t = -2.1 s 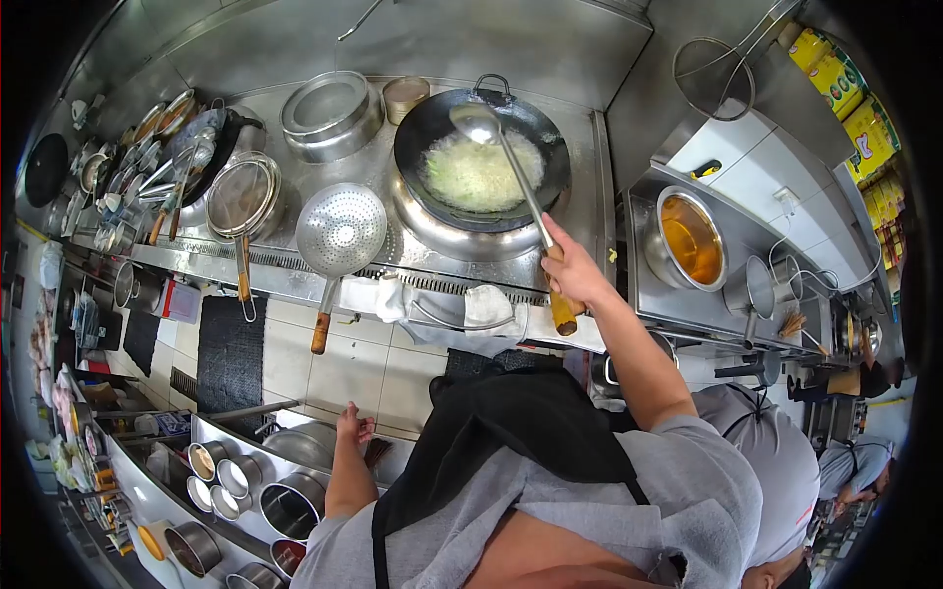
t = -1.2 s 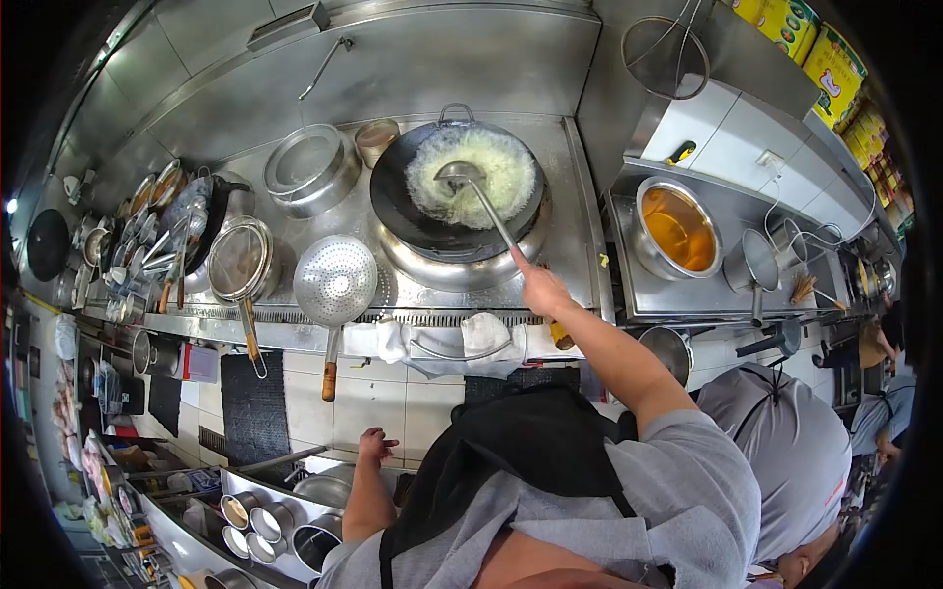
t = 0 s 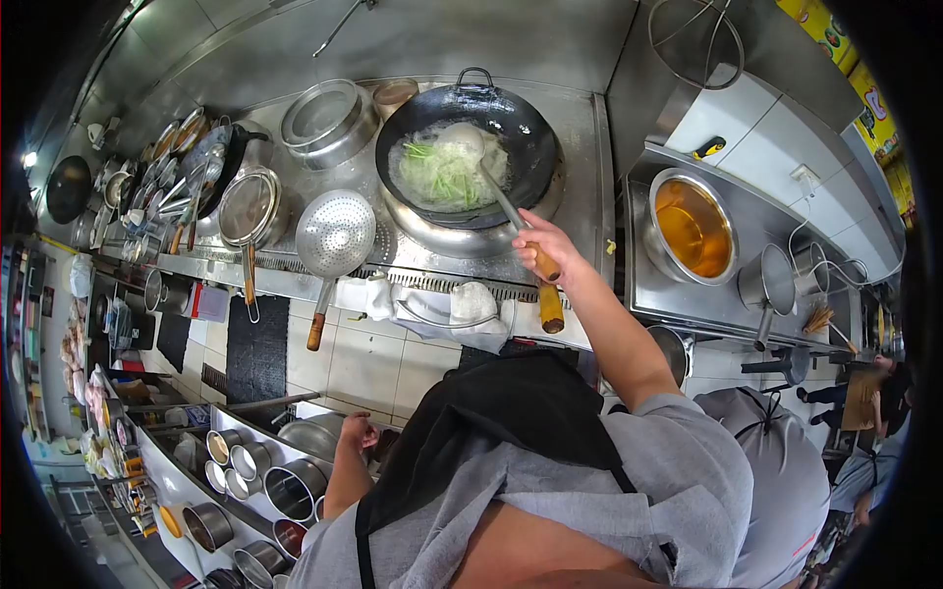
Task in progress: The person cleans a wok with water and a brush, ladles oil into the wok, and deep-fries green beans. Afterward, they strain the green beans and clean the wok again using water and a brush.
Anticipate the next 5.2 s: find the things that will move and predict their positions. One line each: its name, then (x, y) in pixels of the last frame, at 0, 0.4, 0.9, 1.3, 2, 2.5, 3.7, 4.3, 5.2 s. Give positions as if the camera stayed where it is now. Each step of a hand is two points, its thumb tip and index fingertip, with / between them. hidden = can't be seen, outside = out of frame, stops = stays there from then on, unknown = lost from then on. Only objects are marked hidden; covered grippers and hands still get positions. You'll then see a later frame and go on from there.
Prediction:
long steel ladle with wooden grip: (498, 194) (510, 181) (492, 185) (493, 187) (414, 80) (367, 61) (502, 200) (512, 180) (492, 188)
green beans: (446, 172) (463, 163) (458, 165) (460, 160) (406, 155) (406, 155) (434, 148) (438, 153) (445, 157)
small folded white cloth: (379, 299) (379, 299) (379, 299) (379, 299) (379, 299) (379, 299) (305, 278) (327, 284) (328, 297)
steel swivel faucet spout: (339, 25) (339, 25) (339, 25) (339, 25) (339, 25) (296, 28) (310, 22) stops
left hand: (365, 422)/(369, 411) (367, 410)/(369, 403) (375, 400)/(377, 392) (390, 412)/(391, 401) (373, 390)/(379, 377) (341, 381)/(347, 370) (301, 278)/(305, 261) (315, 274)/(328, 272) (325, 289)/(333, 283)
right hand: (521, 234)/(521, 212) (525, 250)/(531, 211) (522, 258)/(517, 216) (537, 264)/(532, 220) (411, 134)/(409, 97) (341, 129)/(351, 93) (488, 252)/(507, 217) (500, 249)/(515, 209) (494, 244)/(506, 212)

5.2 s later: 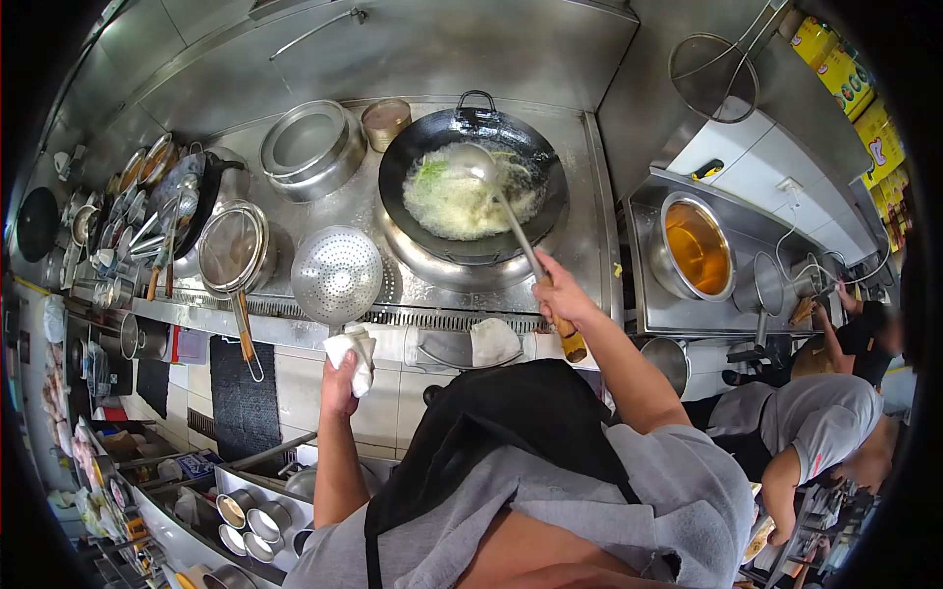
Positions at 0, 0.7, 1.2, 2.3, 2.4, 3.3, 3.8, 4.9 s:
long steel ladle with wooden grip: (513, 224) (497, 229) (495, 247) (540, 256) (556, 246) (600, 309) stops
green beans: (463, 191) (452, 188) (445, 198) (467, 186) (468, 188) stops
small folded white cloth: (352, 355) (349, 371) (369, 354) (385, 341) (383, 350) (380, 412) (366, 435) (416, 484)
large white towel: (449, 350) (449, 350) (449, 350) (449, 350) (449, 350) (449, 350) (449, 350) (476, 385)
left hand: (352, 349)/(357, 340) (349, 363)/(353, 355) (364, 345)/(376, 343) (387, 329)/(393, 332) (390, 339)/(393, 338) (387, 400)/(385, 407) (375, 426)/(371, 432) (426, 476)/(421, 480)
right hand: (534, 289)/(538, 252) (508, 273)/(511, 246) (527, 295)/(518, 264) (587, 349)/(583, 305) (587, 353)/(593, 308) (596, 383)/(592, 371) (482, 398)/(487, 389) (516, 432)/(505, 420)

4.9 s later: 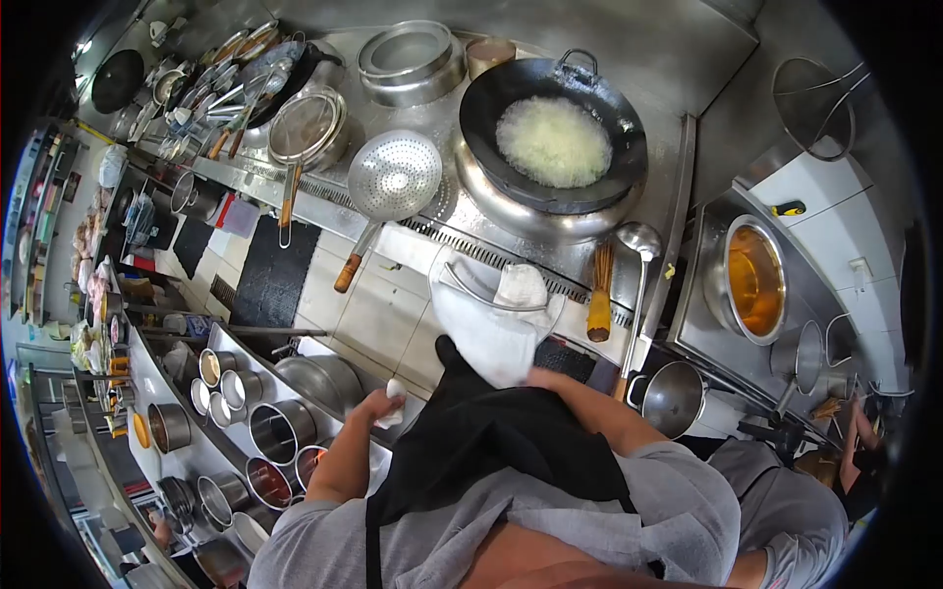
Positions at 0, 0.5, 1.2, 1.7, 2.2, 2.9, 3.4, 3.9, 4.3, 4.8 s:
long steel ladle with wooden grip: (641, 302) (641, 302) (640, 301) (650, 258) (590, 192) (620, 171) (587, 203) (571, 194) (580, 179) (577, 165)
small folded white cloth: (392, 403) (392, 374) (379, 366) (382, 357) (386, 358) (367, 364) (358, 379) (365, 365) (362, 364) (367, 372)
large white towel: (489, 327) (510, 317) (484, 293) stops
left hand: (404, 399)/(398, 402) (403, 370)/(401, 372) (389, 362)/(386, 367) (394, 355)/(388, 359) (398, 351)/(397, 355) (375, 354)/(376, 361) (368, 364)/(366, 376) (370, 351)/(371, 362) (369, 351)/(369, 359) (376, 365)/(372, 366)
right hand: (509, 391)/(504, 376) (586, 344)/(590, 346) (606, 395)/(621, 390) (661, 371)/(677, 321) (614, 286)/(613, 231) (602, 231)/(623, 194) (581, 251)/(594, 224) (559, 242)/(579, 213) (543, 235)/(577, 204) (545, 218)/(571, 190)

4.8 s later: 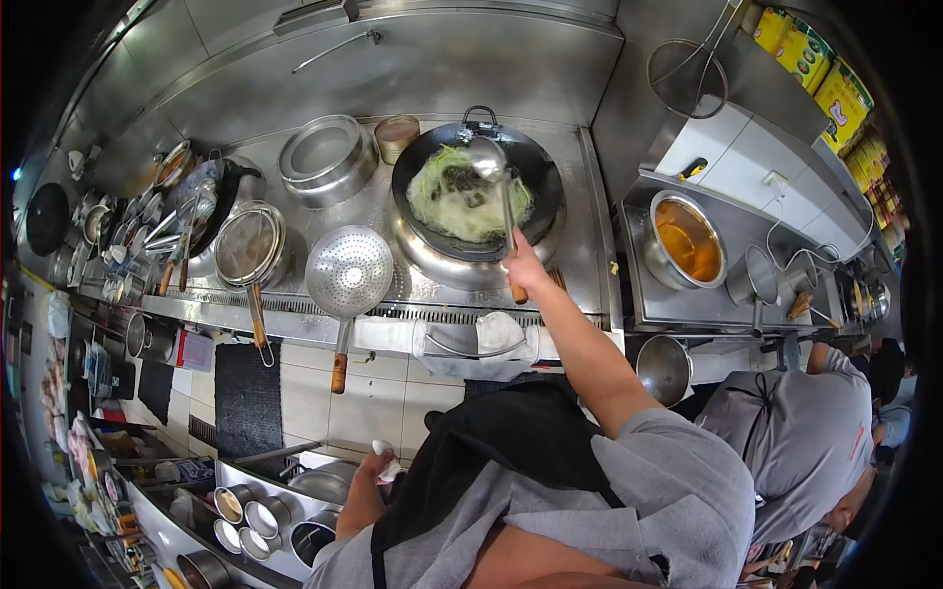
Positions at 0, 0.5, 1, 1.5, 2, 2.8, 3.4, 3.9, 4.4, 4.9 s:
long steel ladle with wooden grip: (507, 211) (498, 217) (524, 213) (505, 215) (487, 237) (515, 220) (521, 238) (545, 204) (560, 176) (399, 168)
black two-handled wok: (476, 190) (476, 190) (476, 190) (476, 190) (476, 190) (476, 190) (477, 188) (484, 189) (441, 186) (317, 208)
green beans: (466, 194) (465, 195) (468, 197) (478, 195) (450, 199) (461, 203) (479, 189) (466, 196) (439, 204) (320, 215)
small folded white cloth: (386, 459) (385, 467) (384, 470) (384, 467) (381, 468) (386, 373) (470, 254) (472, 254) (425, 265) (303, 285)
left hand: (392, 449)/(388, 452) (394, 454)/(393, 461) (392, 459)/(391, 464) (391, 455)/(390, 461) (389, 454)/(388, 461) (386, 357)/(397, 364) (458, 232)/(481, 247) (471, 241)/(476, 242) (429, 253)/(429, 254) (305, 273)/(304, 273)
right hand: (502, 265)/(513, 233) (504, 260)/(514, 233) (529, 262)/(536, 230) (501, 259)/(515, 228) (511, 263)/(505, 244) (539, 289)/(539, 245) (553, 305)/(544, 261) (581, 274)/(571, 234) (633, 245)/(611, 205) (485, 205)/(443, 170)

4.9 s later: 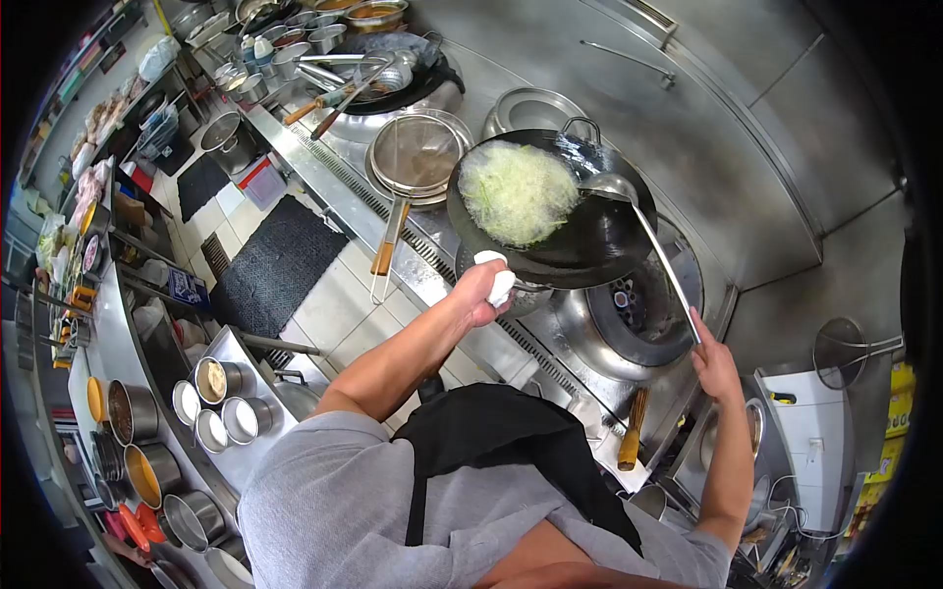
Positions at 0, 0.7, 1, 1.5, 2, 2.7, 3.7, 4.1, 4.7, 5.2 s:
long steel ladle with wooden grip: (663, 262) (576, 77) (569, 1) (707, 174) (696, 380) (743, 345) (670, 186) (758, 324) (722, 408) (717, 434)
black two-handled wok: (551, 208) (496, 124) (499, 82) (588, 148) (649, 287) stops
green beans: (517, 193) (433, 157) (414, 150) stops
small folded white cloth: (497, 277) (455, 205) (471, 183) (533, 229) (616, 341) (581, 380) (432, 397) (456, 406) (559, 424) (551, 423)
left hand: (508, 269)/(506, 267) (452, 187)/(461, 198) (467, 169)/(491, 178) (545, 221)/(552, 228) (627, 335)/(626, 337) (595, 358)/(590, 367) (447, 398)/(439, 397) (471, 415)/(461, 409) (576, 437)/(566, 420) (569, 417)/(560, 417)
right hand: (698, 358)/(698, 306) (710, 142)/(647, 91) (715, 10)/outside (800, 296)/(772, 233) (642, 443)/(657, 424) (694, 390)/(702, 368) (675, 211)/(665, 208) (743, 354)/(746, 358) (685, 421)/(684, 407) (651, 477)/(678, 457)

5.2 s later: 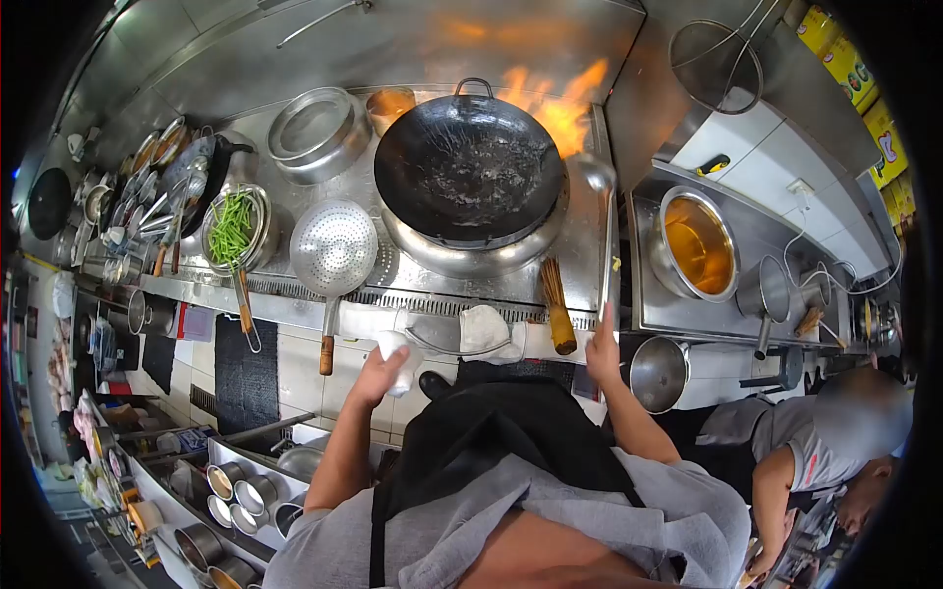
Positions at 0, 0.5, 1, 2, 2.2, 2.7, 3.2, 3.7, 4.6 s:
long steel ladle with wooden grip: (607, 258) (578, 298) (550, 271) (550, 271) (550, 271) (550, 271) (550, 271) (550, 271) hidden
bamboo wok brush: (557, 306) (557, 306) (576, 291) (453, 144) (456, 190) (450, 181) (411, 199) (430, 199) (447, 138)
small folded white cloth: (396, 361) (449, 255) (395, 227) (402, 229) (396, 228) stops
left hand: (404, 346)/(410, 349) (437, 231)/(460, 246) (402, 217)/(403, 219) (411, 228)/(402, 224) stops
right hand: (594, 345)/(610, 305) (583, 351)/(605, 331) (574, 315)/(583, 300) (455, 155)/(472, 155) (468, 201)/(470, 186) (461, 201)/(466, 186) (425, 209)/(429, 193) (446, 206)/(446, 192) (453, 163)/(459, 149)

